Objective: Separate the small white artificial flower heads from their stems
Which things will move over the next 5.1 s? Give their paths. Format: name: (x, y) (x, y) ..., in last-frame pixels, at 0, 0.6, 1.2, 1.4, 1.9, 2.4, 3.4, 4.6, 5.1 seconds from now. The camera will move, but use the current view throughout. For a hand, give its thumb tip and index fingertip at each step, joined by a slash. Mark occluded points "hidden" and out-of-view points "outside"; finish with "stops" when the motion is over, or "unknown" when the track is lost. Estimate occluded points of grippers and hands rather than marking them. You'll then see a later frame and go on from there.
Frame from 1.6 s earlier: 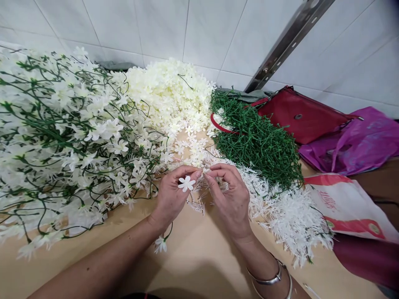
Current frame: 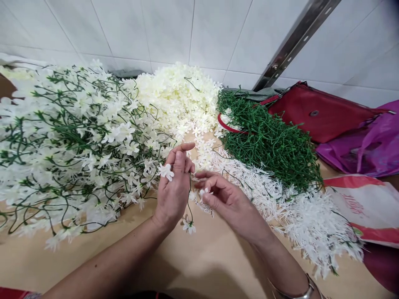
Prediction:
green stem with white flowers: hidden (174, 185) (204, 189) (191, 181) (191, 182) (193, 184) (193, 184) (190, 187) (170, 216)
small white flower head: (204, 193) (209, 203) (226, 183) (232, 181) (233, 178) (227, 179) (216, 178) (214, 177) hidden
right hand: (201, 193)/(205, 197) (207, 205)/(209, 205) (225, 181)/(225, 183) (231, 181)/(230, 183) (232, 175)/(231, 178) (225, 177)/(223, 179) (215, 176)/(214, 180) (212, 175)/(214, 180) (188, 216)/(185, 208)

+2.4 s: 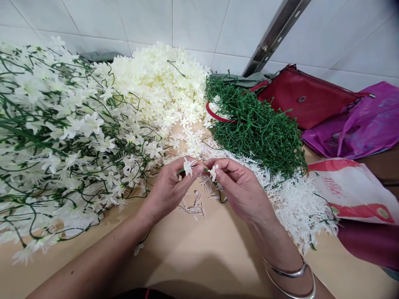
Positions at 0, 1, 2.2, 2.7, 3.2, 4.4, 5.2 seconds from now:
green stem with white flowers: (179, 179) (180, 180) (177, 183) (153, 216) (170, 196) hidden hidden
small white flower head: (214, 172) (204, 171) (201, 170) hidden hidden hidden hidden
left hand: (203, 167)/(204, 175) (200, 168)/(197, 180) (198, 170)/(197, 182) (120, 127)/(57, 39) (167, 150)/(182, 126) (156, 152)/(157, 105) (164, 161)/(173, 163)
right hand: (212, 170)/(210, 172) (201, 170)/(202, 174) (198, 169)/(201, 174) (173, 214)/(170, 206) (186, 188)/(186, 189) (214, 157)/(209, 156) (233, 155)/(231, 161)

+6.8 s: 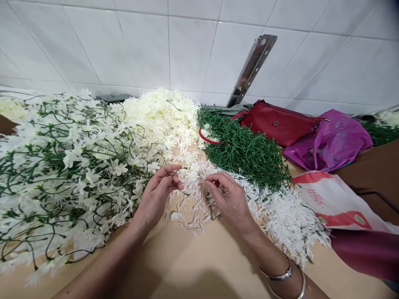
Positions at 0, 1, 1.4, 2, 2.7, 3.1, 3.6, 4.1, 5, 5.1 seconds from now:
thin green branched stem: (180, 170) (170, 208) (170, 212) (182, 203) (176, 196) (173, 194) (169, 194) (170, 196) (187, 208) (187, 208)
left hand: (177, 175)/(181, 169) (180, 205)/(181, 203) (178, 210)/(178, 212) (200, 189)/(201, 201) (198, 184)/(198, 196) (195, 182)/(195, 189) (190, 182)/(188, 183) (186, 182)/(187, 191) (196, 190)/(202, 182) (197, 190)/(203, 182)
right hand: (208, 180)/(205, 181) (205, 188)/(201, 191) (205, 187)/(203, 189) (200, 190)/(201, 186) (205, 183)/(202, 181) (206, 182)/(205, 184) (208, 182)/(204, 179) (207, 182)/(203, 184) (200, 188)/(204, 197) (201, 187)/(205, 197)

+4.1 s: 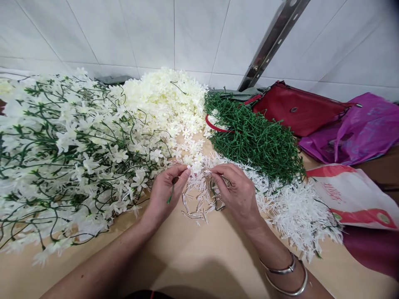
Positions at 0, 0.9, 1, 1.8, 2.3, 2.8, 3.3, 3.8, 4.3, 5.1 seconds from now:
thin green branched stem: (173, 186) (190, 199) (191, 199) (188, 199) (178, 187) (188, 182) (191, 178) (201, 176) (198, 170) (203, 176)
small white flower head: hidden (207, 176) (209, 175) (208, 174) (216, 173) (188, 221) (198, 225) (218, 180) (215, 177) (212, 178)
left hand: (190, 172)/(191, 181) (201, 181)/(207, 172) (202, 181)/(208, 172) (203, 180)/(208, 173) (198, 177)/(200, 168) (195, 174)/(201, 170) (194, 181)/(204, 170) (204, 178)/(209, 182) (200, 169)/(199, 177) (206, 173)/(203, 183)
right hand: (212, 173)/(208, 174) (205, 179)/(209, 188) (207, 178)/(210, 188) (207, 173)/(207, 172) (216, 170)/(215, 172) (189, 216)/(184, 226) (195, 218)/(196, 222) (217, 178)/(215, 179) (215, 173)/(213, 175) (211, 175)/(210, 179)

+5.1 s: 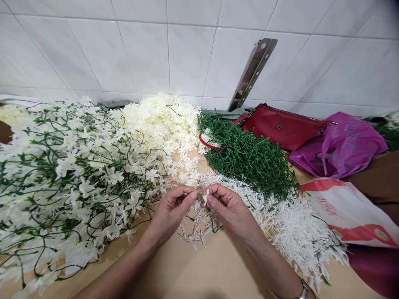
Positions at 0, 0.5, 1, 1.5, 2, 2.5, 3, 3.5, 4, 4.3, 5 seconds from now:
thin green branched stem: (197, 195) (198, 196) (198, 197) (197, 197) (197, 198) (197, 197) (197, 198) (196, 200) (178, 197) (172, 187) (176, 191)
left hand: (200, 192)/(198, 202) (200, 195)/(200, 202) (201, 196)/(201, 205) (200, 196)/(201, 205) (198, 199)/(201, 205) (199, 198)/(200, 206) (198, 199)/(198, 214) (199, 200)/(198, 217) (183, 189)/(187, 206) (178, 186)/(183, 178) (190, 191)/(186, 186)
right hand: (204, 195)/(204, 198) (203, 196)/(204, 198) (204, 197)/(204, 199) (205, 198)/(203, 199) (202, 198)/(203, 200) (200, 198)/(203, 199) (201, 199)/(204, 199) (198, 197)/(202, 199) (200, 164)/(192, 164) (205, 173)/(198, 173) (208, 187)/(205, 191)

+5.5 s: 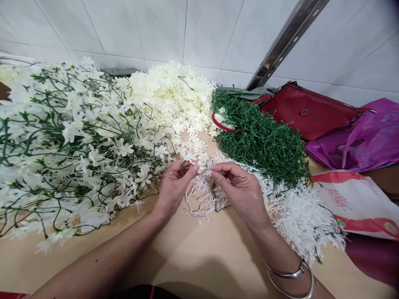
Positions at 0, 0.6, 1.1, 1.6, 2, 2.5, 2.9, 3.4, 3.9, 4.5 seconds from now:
thin green branched stem: (188, 169) (191, 171) (194, 174) (196, 174) (195, 174) (199, 165) (205, 168) (212, 182) (209, 177) (207, 186)
small white flower head: (208, 172) (206, 172) (207, 174) (210, 173) (213, 170) (218, 167) (224, 166) (218, 183) (220, 174) (215, 176)
left hand: (200, 167)/(195, 168) (205, 170)/(196, 177) (207, 172)/(185, 185) (209, 173)/(190, 186) (210, 171)/(210, 179) (193, 157)/(197, 158) (206, 180)/(214, 165) (217, 179)/(223, 179) (213, 176)/(208, 175) (213, 177)/(209, 180)
right hand: (213, 172)/(210, 171) (207, 174)/(208, 174) (212, 173)/(216, 169) (212, 172)/(220, 166) (210, 171)/(212, 172) (216, 169)/(219, 173) (221, 166)/(227, 170) (215, 182)/(218, 190) (221, 173)/(221, 171) (213, 174)/(214, 176)

